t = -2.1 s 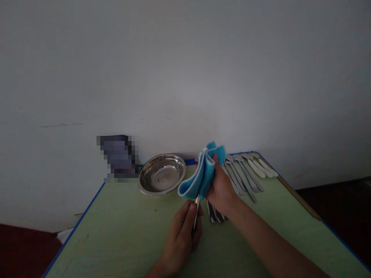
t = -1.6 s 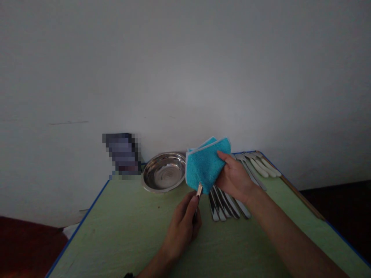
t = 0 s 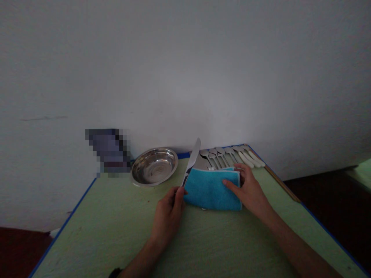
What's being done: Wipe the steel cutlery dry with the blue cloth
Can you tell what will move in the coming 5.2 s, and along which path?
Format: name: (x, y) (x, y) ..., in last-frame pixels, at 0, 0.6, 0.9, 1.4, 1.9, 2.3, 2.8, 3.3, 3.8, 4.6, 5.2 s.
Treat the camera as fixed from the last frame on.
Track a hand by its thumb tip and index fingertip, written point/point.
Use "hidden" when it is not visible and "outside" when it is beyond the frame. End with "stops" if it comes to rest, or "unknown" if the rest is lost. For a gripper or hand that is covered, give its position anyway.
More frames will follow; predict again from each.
blue cloth: (213, 190) (212, 193) (211, 191) (211, 191) (211, 187) (194, 157) (168, 169) (170, 168) (185, 160) (178, 161) (204, 159)
steel table knife: (188, 171) (189, 172) (188, 171) (197, 180) (197, 181) (183, 173) (179, 177) (179, 174) (179, 175) (184, 188) (193, 185)
left hand: (185, 188)/(187, 197) (185, 187)/(188, 187) (184, 187)/(187, 186) (192, 193)/(195, 200) (192, 194)/(195, 202) (180, 194)/(185, 197) (178, 194)/(185, 196) (179, 193)/(186, 196) (179, 191)/(184, 194) (184, 196)/(191, 198) (186, 190)/(182, 215)
right hand: (225, 179)/(234, 165) (224, 179)/(224, 177) (222, 176)/(224, 167) (226, 183)/(236, 192) (225, 182)/(228, 186) (201, 147)/(204, 150) (178, 158)/(179, 153) (184, 155)/(176, 164) (194, 147)/(192, 150) (190, 151)/(183, 154) (216, 147)/(203, 150)

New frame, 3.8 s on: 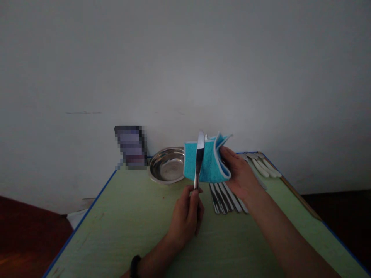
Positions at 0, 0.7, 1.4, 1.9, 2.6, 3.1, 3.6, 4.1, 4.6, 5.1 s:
blue cloth: (208, 161) (199, 161) (223, 162) (201, 162) (244, 158) (225, 163) (241, 154) (224, 165) (210, 173) (204, 172)
steel table knife: (198, 175) (202, 188) (211, 186) (204, 183) (222, 182) (215, 184) (226, 179) (219, 173) (212, 171) (213, 167)
left hand: (198, 191)/(202, 194) (203, 195)/(207, 198) (205, 190)/(199, 213) (201, 188)/(196, 210) (210, 197)/(202, 223) (207, 193)/(204, 218) (215, 209)/(216, 220) (208, 200)/(207, 207) (205, 195)/(203, 206) (205, 195)/(203, 212)
right hand: (218, 149)/(214, 152) (212, 153)/(203, 155) (236, 152)/(222, 153) (217, 159)/(205, 161) (248, 146)/(237, 148) (234, 151)/(226, 162) (247, 143)/(242, 153) (226, 153)/(225, 165) (215, 162)/(210, 173) (215, 161)/(208, 171)

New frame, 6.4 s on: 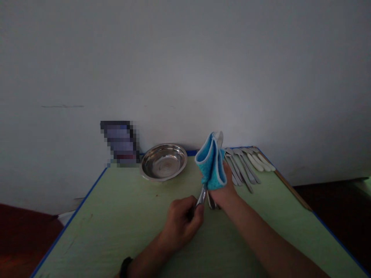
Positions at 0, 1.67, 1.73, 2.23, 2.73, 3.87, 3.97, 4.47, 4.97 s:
blue cloth: (211, 163) hidden (216, 160) (222, 155) (222, 156) (217, 167) (217, 168) (193, 189) hidden
steel table knife: (208, 176) (208, 169) (209, 168) (213, 167) (212, 168) (219, 182) (212, 196) hidden hidden
left hand: (201, 205)/(193, 221) (195, 201)/(192, 209) (193, 199)/(191, 208) (193, 202)/(192, 196) (200, 204)/(192, 194) (207, 223)/(202, 227) (196, 216)/(194, 219) (163, 169)/(164, 175) (190, 193)/(186, 185)

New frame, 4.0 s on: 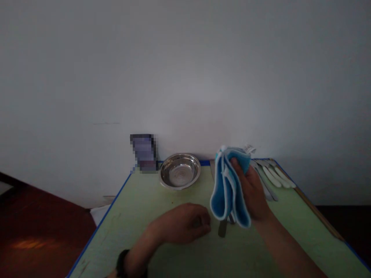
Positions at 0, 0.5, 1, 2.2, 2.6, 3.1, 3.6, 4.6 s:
blue cloth: (230, 186) (209, 204) hidden (253, 152) (243, 150) (226, 157) (212, 162) (222, 183)
steel table knife: (225, 212) hidden hidden (214, 172) (211, 170) (208, 178) (200, 175) (206, 187)
left hand: (210, 228)/(208, 231) (183, 183)/(183, 187) (206, 206)/(201, 197) (186, 193)/(194, 166) (186, 188)/(187, 177) (191, 198)/(190, 194) (180, 188)/(183, 183) (183, 196)/(184, 198)
right hand: (231, 161)/(226, 171) (210, 179)/(203, 185) unknown

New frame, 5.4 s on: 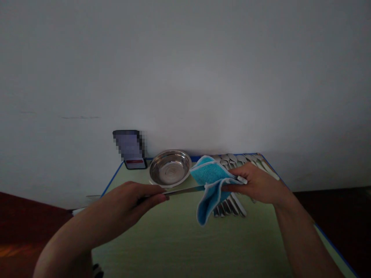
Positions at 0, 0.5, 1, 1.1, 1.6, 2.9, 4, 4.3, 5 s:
blue cloth: (213, 184) (220, 180) (213, 174) (214, 164) (221, 145) hidden (279, 161) (270, 168) (244, 185)
steel table knife: (193, 190) (193, 188) (189, 182) (189, 180) (197, 172) (223, 177) (230, 186) (237, 183) (226, 180)
right hand: (223, 189)/(221, 191) (228, 185)/(226, 185) (222, 180)/(220, 177) (223, 175)/(222, 173) (233, 147)/(228, 143) unknown

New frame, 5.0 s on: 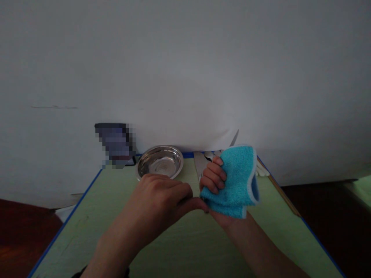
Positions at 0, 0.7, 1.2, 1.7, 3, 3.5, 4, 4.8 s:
blue cloth: (234, 182) (248, 171) (266, 163) (221, 151) hidden (228, 163) (208, 172) hidden
steel table knife: (215, 178) (216, 184) (220, 185) (205, 181) (198, 186) (208, 183) (198, 190) (195, 185)
left hand: (203, 204)/(181, 207) (200, 207)/(182, 223) (189, 222)/(173, 240) (200, 196)/(195, 205) (196, 204)/(196, 199) (201, 197)/(191, 219) (197, 192)/(191, 215) (191, 194)/(188, 210)
right hand: (221, 160)/(224, 166) (235, 152)/(240, 158) (254, 145)/(257, 149) (228, 147)/(222, 153) unknown

